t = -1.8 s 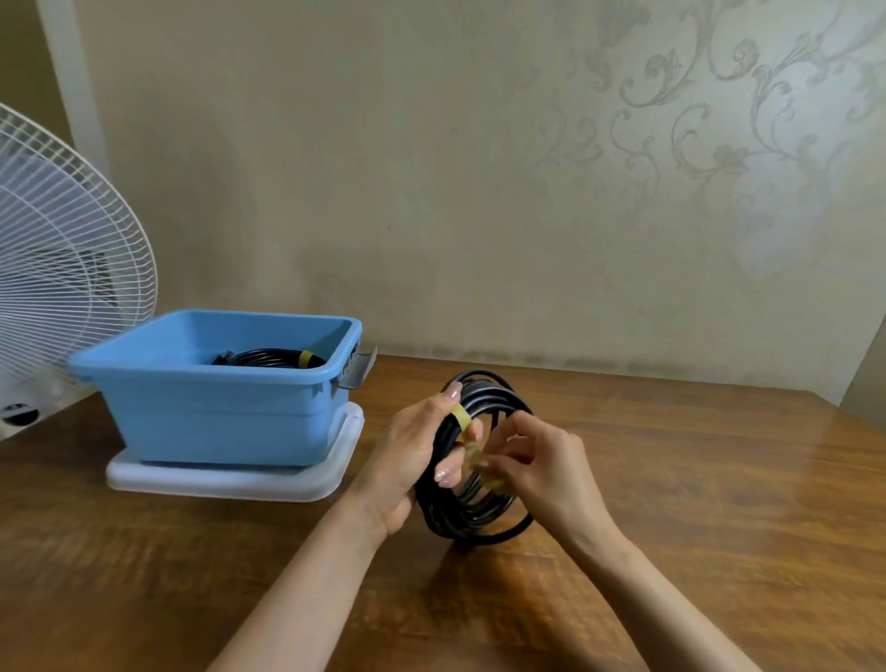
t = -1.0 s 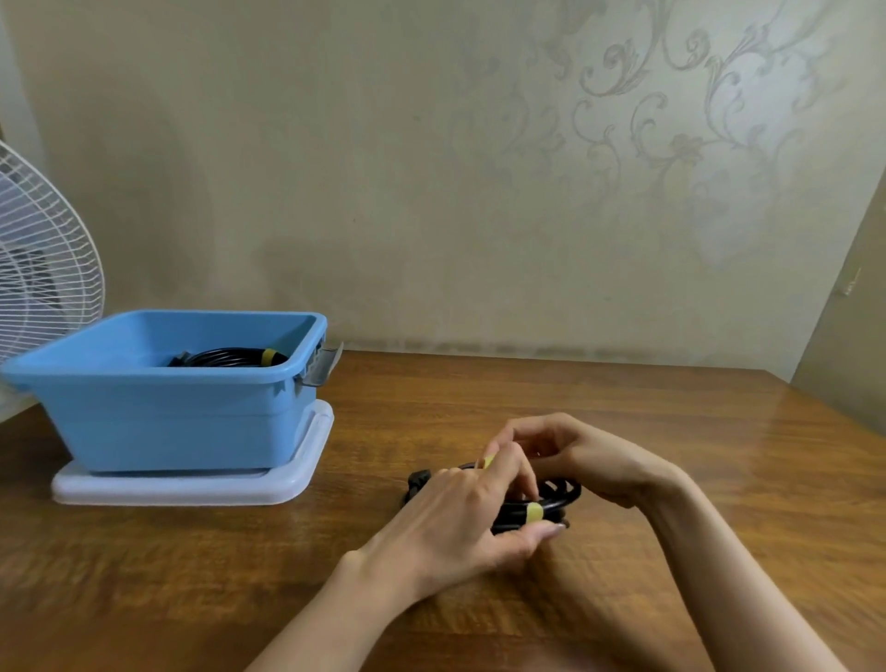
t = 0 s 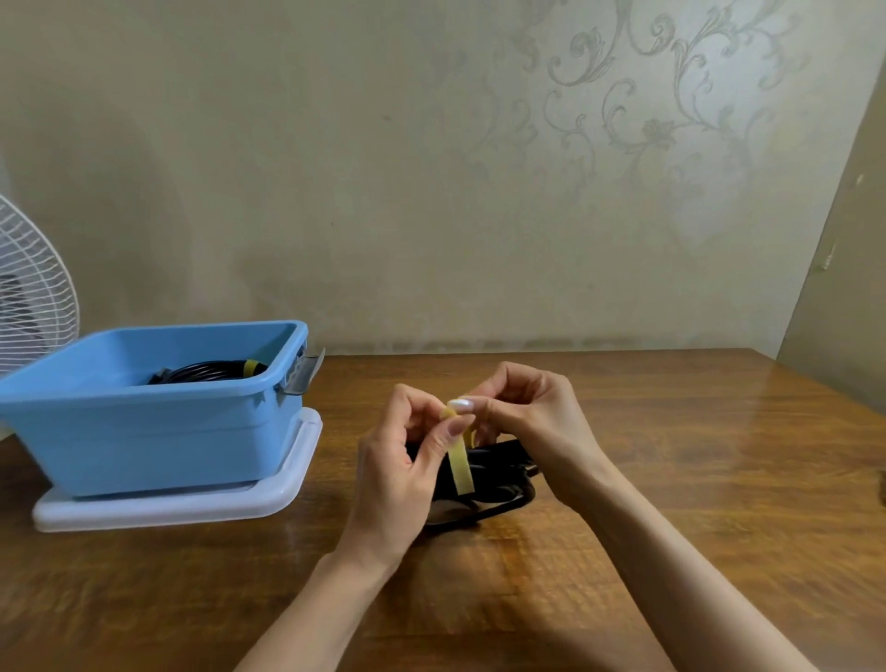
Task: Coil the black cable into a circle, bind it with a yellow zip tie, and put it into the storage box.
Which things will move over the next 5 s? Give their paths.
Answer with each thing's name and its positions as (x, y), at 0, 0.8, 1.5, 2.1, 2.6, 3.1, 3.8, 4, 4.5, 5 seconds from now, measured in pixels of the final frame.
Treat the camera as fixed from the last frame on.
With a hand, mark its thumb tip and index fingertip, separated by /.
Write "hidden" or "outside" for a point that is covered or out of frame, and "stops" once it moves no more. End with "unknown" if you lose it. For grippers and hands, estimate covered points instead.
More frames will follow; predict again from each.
coiled black cable: (478, 484) (455, 489) (458, 488) (471, 495) (473, 480) (482, 490) (499, 509) (503, 519) (494, 516) (502, 517)
yellow cable tie: (460, 457) (461, 460) (455, 454) (461, 474) (475, 442) (483, 432) (505, 432) (506, 432) (493, 434) (493, 449)
left hand: (478, 410)/(455, 415) (476, 431)/(459, 412) (474, 434)/(439, 401) (482, 441)/(448, 441) (480, 428)/(464, 426) (512, 479)/(472, 448) (533, 491)/(481, 431) (539, 497)/(486, 441) (525, 481)/(486, 412) (506, 472)/(495, 430)
right hand: (458, 406)/(469, 412) (450, 401)/(454, 410) (467, 405)/(460, 410) (462, 433)/(459, 444) (476, 382)/(485, 387) (477, 375)/(497, 371) (503, 348)/(525, 360) (510, 351)/(526, 357) (483, 383)/(500, 399) (476, 445)/(465, 439)

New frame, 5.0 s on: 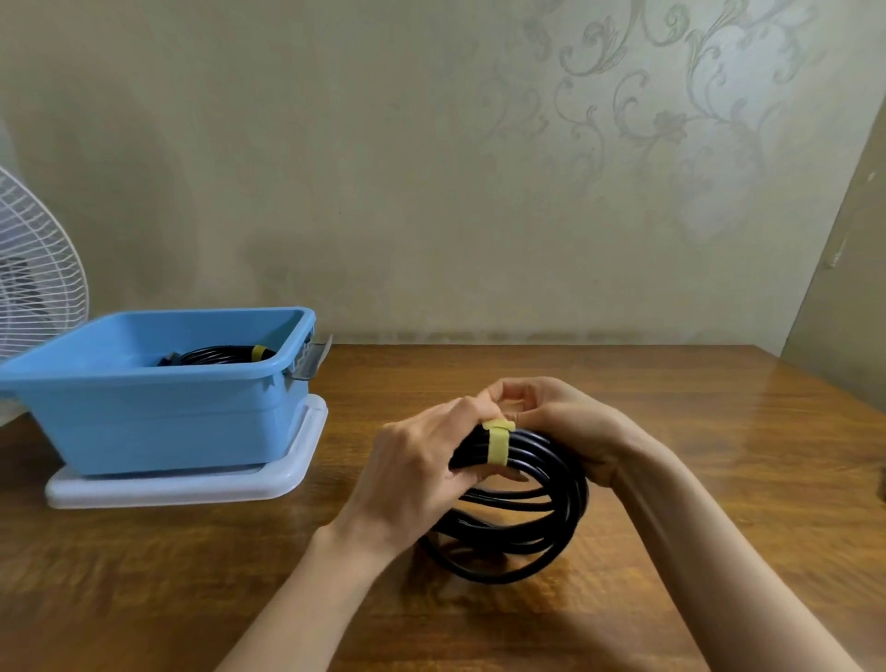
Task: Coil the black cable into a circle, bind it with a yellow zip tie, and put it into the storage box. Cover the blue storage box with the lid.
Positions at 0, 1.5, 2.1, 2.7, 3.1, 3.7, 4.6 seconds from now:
coiled black cable: (507, 502) (127, 322) (142, 355) (503, 427) stops
yellow cable tie: (498, 436) (108, 290) (137, 345) (470, 414) stops
blue storage box: (168, 392) (168, 392) (168, 392) (168, 392) (215, 402) (521, 486) (530, 513)
white lid with gray handle: (187, 474) (187, 474) (187, 474) (187, 474) (187, 474) (187, 474) (190, 445)
left hand: (512, 458)/(502, 417) (114, 289)/(123, 301) (142, 287)/(138, 308) (56, 336)/(4, 332) (76, 340)/(80, 305) (387, 427)/(371, 388) (217, 425)/(192, 417)
right hand: (482, 432)/(472, 425) (202, 314)/(215, 314) (170, 327)/(227, 352) (260, 340)/(313, 283) (348, 338)/(358, 303) (663, 432)/(657, 363) (671, 442)/(654, 417)

